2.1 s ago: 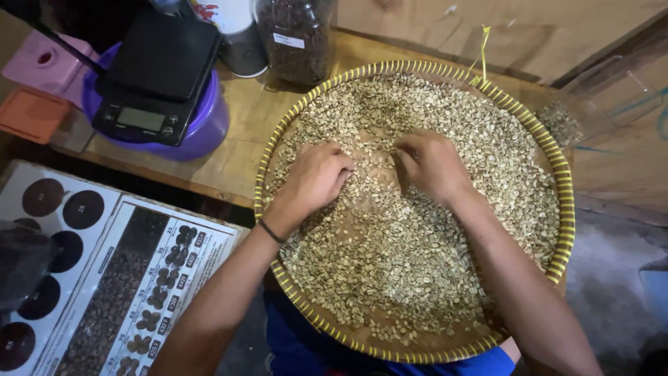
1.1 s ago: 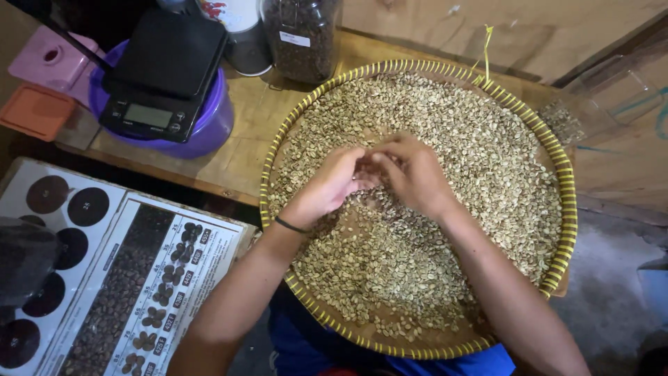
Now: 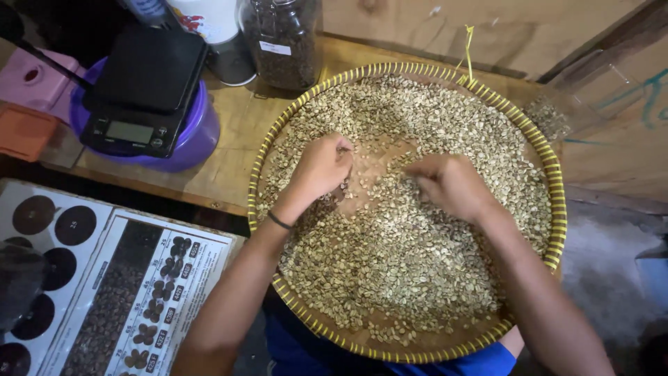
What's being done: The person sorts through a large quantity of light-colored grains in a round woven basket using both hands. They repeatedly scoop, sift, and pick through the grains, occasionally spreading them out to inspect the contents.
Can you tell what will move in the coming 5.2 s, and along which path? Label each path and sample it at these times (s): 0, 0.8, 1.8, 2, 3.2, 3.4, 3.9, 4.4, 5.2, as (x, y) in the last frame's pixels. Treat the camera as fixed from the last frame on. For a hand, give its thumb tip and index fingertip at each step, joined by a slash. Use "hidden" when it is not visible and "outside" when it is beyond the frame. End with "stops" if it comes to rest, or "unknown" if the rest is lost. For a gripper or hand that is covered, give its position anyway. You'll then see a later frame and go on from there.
left hand: (352, 161)/(355, 157) (375, 162)/(371, 163) (349, 170)/(353, 172) (339, 178)/(346, 178) (365, 189)/(368, 190) (366, 188)/(367, 193) (368, 172)/(368, 170) (362, 163)/(363, 173) (387, 197)/(384, 201)
right hand: (417, 186)/(400, 178) (388, 152)/(385, 145) (393, 189)/(392, 188) (383, 192)/(379, 187) (396, 182)/(396, 176) (397, 183)/(395, 175) (380, 186)/(377, 180) (388, 177)/(390, 177) (425, 162)/(418, 159)

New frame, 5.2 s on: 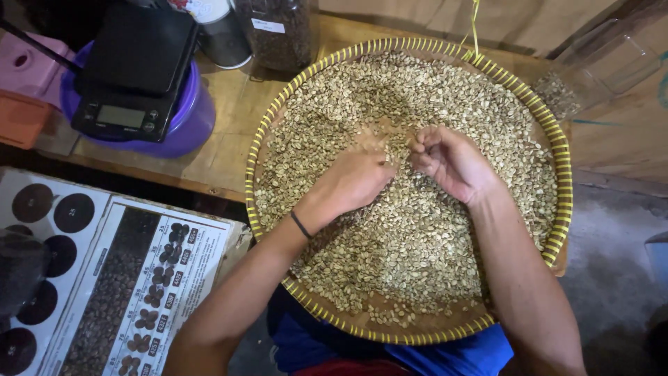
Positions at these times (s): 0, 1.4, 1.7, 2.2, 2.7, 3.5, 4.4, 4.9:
left hand: (387, 181)/(384, 184) (367, 187)/(369, 188) (359, 153)/(362, 162) (379, 177)/(377, 178) (379, 175)/(377, 175) (423, 198)/(424, 192) (418, 155)/(422, 162) (415, 186)/(417, 177)
right hand: (427, 144)/(419, 141) (395, 186)/(390, 185) (421, 157)/(409, 160) (417, 174)/(410, 177) (431, 187)/(429, 176) (440, 184)/(439, 180) (456, 186)/(448, 174) (443, 190)/(433, 180)

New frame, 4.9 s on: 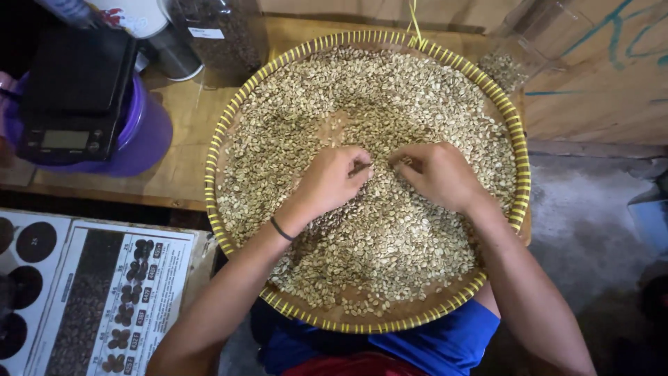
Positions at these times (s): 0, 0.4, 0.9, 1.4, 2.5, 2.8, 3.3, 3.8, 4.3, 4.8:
left hand: (369, 174)/(370, 165) (357, 154)/(357, 162) (367, 181)/(372, 184) (372, 203)/(370, 202) (327, 149)/(335, 157) (314, 154)/(330, 162) (316, 187)/(318, 181) (302, 185)/(306, 183) (303, 174)/(306, 172) (304, 211)/(307, 201)
right hand: (395, 175)/(385, 166) (376, 181)/(372, 176) (385, 172)/(382, 167) (392, 190)/(384, 186) (368, 179)/(371, 177) (354, 185)/(350, 186) (344, 175)/(340, 171) (330, 190)/(325, 185) (339, 183)/(333, 177) (342, 184)/(347, 182)

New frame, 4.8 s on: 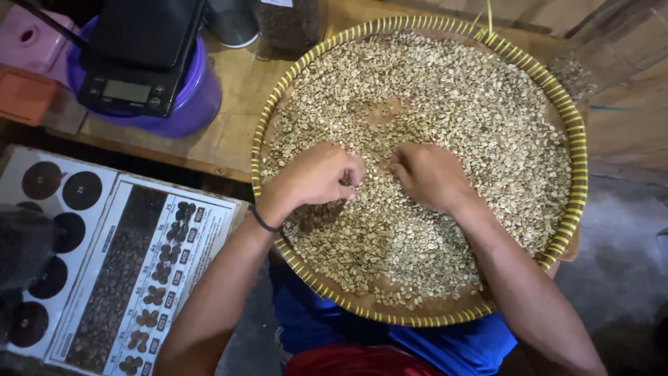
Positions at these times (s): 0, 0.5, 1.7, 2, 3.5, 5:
left hand: (354, 196)/(357, 186) (342, 159)/(344, 158) (347, 167)/(355, 169) (365, 183)/(368, 183) (363, 162)/(370, 170) (377, 171)/(379, 170)
right hand: (392, 174)/(397, 173) (386, 174)/(372, 176) (381, 194)/(377, 193) (386, 187)/(381, 181) (408, 224)/(405, 204) (435, 197)/(434, 181)

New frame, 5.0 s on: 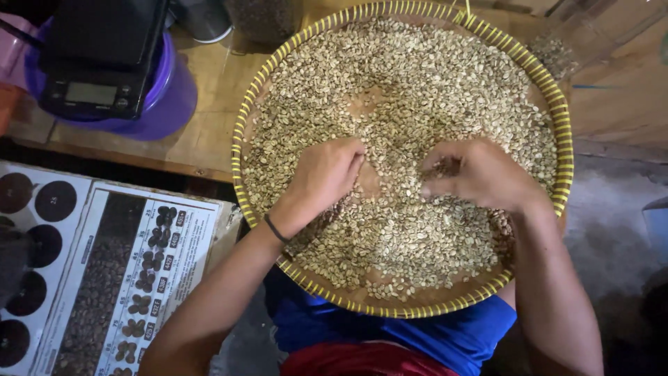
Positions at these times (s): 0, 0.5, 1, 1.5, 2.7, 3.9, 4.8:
pale unroasted coffee beans: (401, 159) (400, 161) (401, 162) (402, 163) (411, 146) (407, 162) (404, 163)
left hand: (359, 164)/(361, 163) (373, 175)/(379, 158) (381, 158)/(379, 156) (368, 133)/(404, 129) (425, 163)/(408, 119) (354, 117)/(348, 84) (362, 164)/(347, 118)
right hand: (418, 187)/(416, 171) (402, 162)/(396, 149) (410, 147)/(410, 152) (394, 146)/(373, 152) outside/(556, 20) (345, 171)/(346, 125) (446, 170)/(428, 165)

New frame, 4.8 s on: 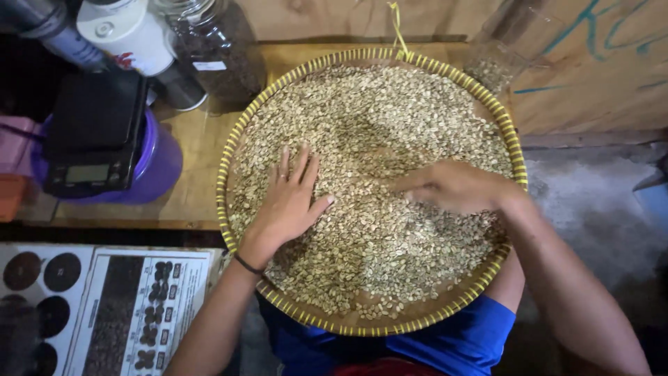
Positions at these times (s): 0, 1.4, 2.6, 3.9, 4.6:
left hand: (334, 196)/(316, 157) (353, 180)/(357, 175) (344, 161)/(347, 158) (349, 165)/(353, 161) (345, 160)/(355, 156)
right hand: (404, 192)/(392, 189) (385, 171)/(377, 165) (364, 177)/(367, 174) (384, 159)/(381, 151) (378, 166)/(375, 162)

